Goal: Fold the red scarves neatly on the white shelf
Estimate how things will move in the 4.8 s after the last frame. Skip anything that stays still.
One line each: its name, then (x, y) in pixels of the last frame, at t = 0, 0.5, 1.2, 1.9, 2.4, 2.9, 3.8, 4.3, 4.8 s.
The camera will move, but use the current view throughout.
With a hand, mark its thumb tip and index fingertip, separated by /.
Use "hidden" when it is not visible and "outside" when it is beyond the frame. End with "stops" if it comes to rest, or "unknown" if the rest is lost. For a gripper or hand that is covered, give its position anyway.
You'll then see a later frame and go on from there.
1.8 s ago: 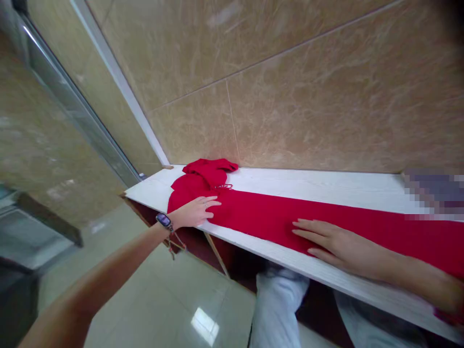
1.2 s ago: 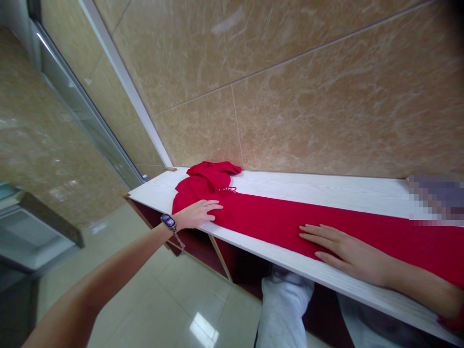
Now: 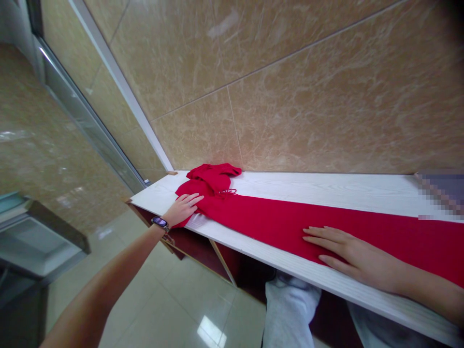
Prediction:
long red fringed scarf: (270, 222) (272, 223) (267, 221) (271, 220) (274, 224) (265, 225) (291, 222) (278, 218) (292, 224)
left hand: (195, 209)/(195, 211) (202, 217)/(211, 211) (190, 221)/(202, 217) (189, 217)/(198, 214) (269, 217)/(273, 207) (258, 208)/(261, 200) unknown
right hand: (320, 259)/(301, 240) (320, 259)/(302, 240) (320, 259)/(302, 240) (319, 257)/(302, 239) (287, 239)/(278, 219) (273, 220)/(273, 204) outside (320, 237)/(317, 217) outside

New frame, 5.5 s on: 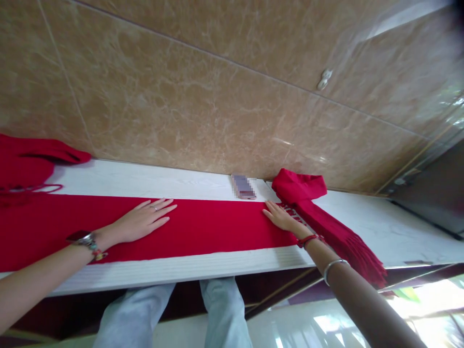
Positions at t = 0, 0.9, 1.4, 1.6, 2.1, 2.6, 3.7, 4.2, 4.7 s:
long red fringed scarf: (105, 222) (103, 217) (103, 217) (103, 217) (90, 215) (141, 232) (118, 227) (124, 240) (114, 244)
left hand: (165, 219)/(176, 207) (191, 205)/(195, 197) (184, 203)/(187, 199) (181, 202)/(178, 203) (171, 201)/(169, 203) (164, 201)/(165, 202) (131, 194)/(120, 196) (77, 229)/(75, 226) (64, 256)/(65, 256)
right hand: (265, 214)/(261, 209) (229, 212)/(222, 205) (233, 207)/(227, 201) (239, 204)/(233, 199) (245, 206)/(241, 204) (255, 205)/(250, 204) (274, 201)/(271, 202) (297, 223)/(292, 226) (299, 236)/(292, 237)

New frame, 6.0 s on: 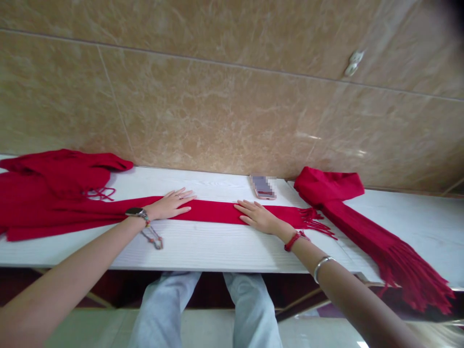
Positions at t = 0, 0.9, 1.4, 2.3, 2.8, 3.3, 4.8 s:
long red fringed scarf: (138, 206) (154, 200) (145, 202) (144, 200) (140, 201) (139, 201) (154, 203)
left hand: (190, 208)/(196, 197) (206, 207)/(217, 207) (196, 199)/(216, 193) (177, 208)/(205, 208) (173, 211)/(202, 211) (168, 213)/(199, 214) (222, 218)/(230, 209)

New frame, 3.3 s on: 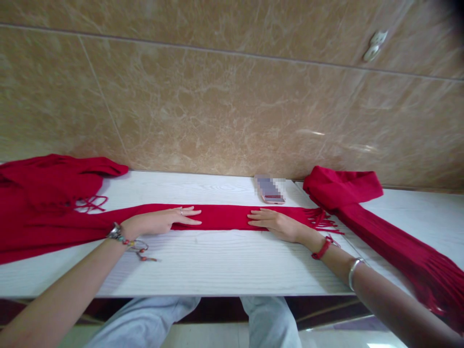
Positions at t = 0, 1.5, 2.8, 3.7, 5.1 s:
long red fringed scarf: (130, 214) (148, 215) (138, 214) (142, 208) (148, 234)
left hand: (165, 224)/(200, 224) (227, 228)/(235, 216) (200, 212)/(214, 207) (202, 205)/(213, 197) (141, 218)/(145, 206)
right hand: (264, 228)/(247, 226) (252, 233)/(237, 221) (297, 221)/(281, 217) (263, 217)/(253, 205) (234, 244)/(223, 230)

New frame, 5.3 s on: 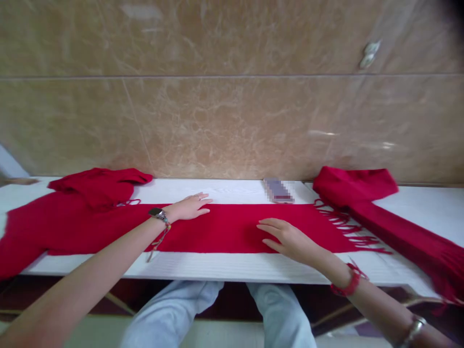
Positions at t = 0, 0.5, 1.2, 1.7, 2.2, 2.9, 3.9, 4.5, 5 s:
long red fringed scarf: (181, 235) (176, 215) (171, 218) (177, 211) (186, 201) (209, 214) (202, 228) (201, 232) (197, 224)
left hand: (208, 210)/(213, 201) (258, 207)/(255, 206) (260, 203)/(261, 201) (264, 181)/(264, 178) (291, 164)/(295, 160) (309, 209)/(307, 198) (278, 245)/(291, 244) (302, 257)/(300, 242) (300, 230)/(293, 212)
right hand: (265, 238)/(256, 227) (288, 245)/(284, 245) (285, 245)/(284, 250) (285, 232)/(276, 231) (335, 208)/(322, 206) (362, 243)/(346, 240) (351, 249)/(329, 238) (355, 265)/(333, 254) (304, 225)/(298, 214)

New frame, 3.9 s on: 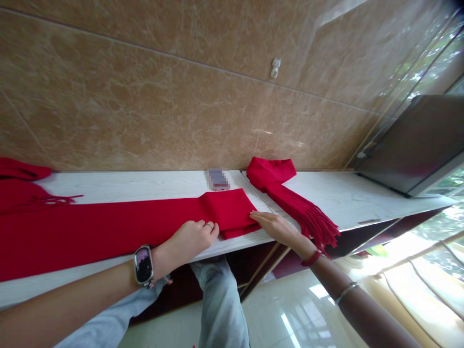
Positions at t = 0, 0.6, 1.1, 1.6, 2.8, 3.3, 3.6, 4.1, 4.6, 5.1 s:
long red fringed scarf: (116, 229) (114, 234) (117, 227) (109, 228) (129, 234) (122, 235) (119, 234) (120, 236) (120, 226) (135, 222)
left hand: (203, 231)/(216, 227) (223, 236)/(224, 224) (228, 214)/(225, 200) (208, 211)/(206, 197) outside outside outside outside/(1, 233) outside (102, 252)/(122, 233)
right hand: (260, 222)/(247, 217) (259, 233)/(248, 229) (234, 210)/(231, 201) (241, 203)/(238, 194) (164, 219)/(164, 208) (167, 220)/(166, 210) (167, 221)/(166, 211) (166, 221)/(165, 211) (165, 220)/(164, 212) (165, 216)/(163, 209)

